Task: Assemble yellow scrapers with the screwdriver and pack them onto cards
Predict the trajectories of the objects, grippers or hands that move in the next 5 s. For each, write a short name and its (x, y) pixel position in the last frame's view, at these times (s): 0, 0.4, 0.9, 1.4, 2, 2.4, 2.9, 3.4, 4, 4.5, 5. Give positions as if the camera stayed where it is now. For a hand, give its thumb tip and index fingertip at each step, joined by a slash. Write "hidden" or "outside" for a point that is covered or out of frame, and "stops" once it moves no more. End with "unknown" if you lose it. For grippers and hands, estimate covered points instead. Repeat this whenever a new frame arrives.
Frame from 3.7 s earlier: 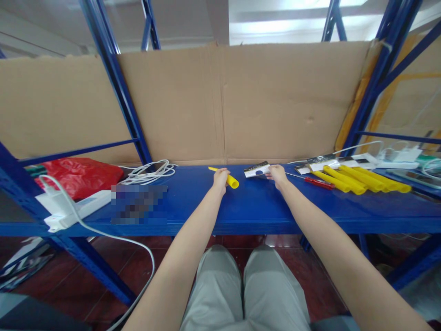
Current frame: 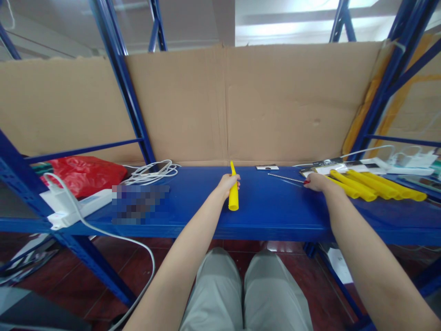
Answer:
red-handled screwdriver: (302, 182) (283, 181) (278, 180) stops
right hand: (302, 185)/(301, 186) (288, 185)/(289, 185) (282, 184)/(284, 183) (280, 186)/(282, 184) (279, 186)/(282, 184) (282, 184)/(281, 182) stops

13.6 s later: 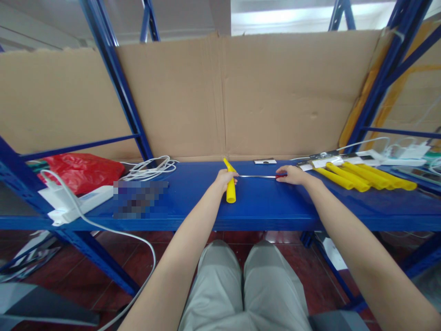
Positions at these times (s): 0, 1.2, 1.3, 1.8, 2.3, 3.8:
right hand: (278, 179)/(273, 174) (246, 175)/(242, 172) (243, 175)/(238, 174) (242, 176)/(242, 179) (268, 165)/(267, 167) (272, 166)/(271, 167)

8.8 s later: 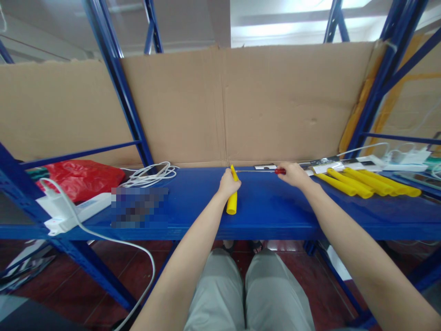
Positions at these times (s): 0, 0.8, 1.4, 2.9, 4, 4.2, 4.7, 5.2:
right hand: (279, 173)/(276, 172) (277, 177)/(277, 177) stops

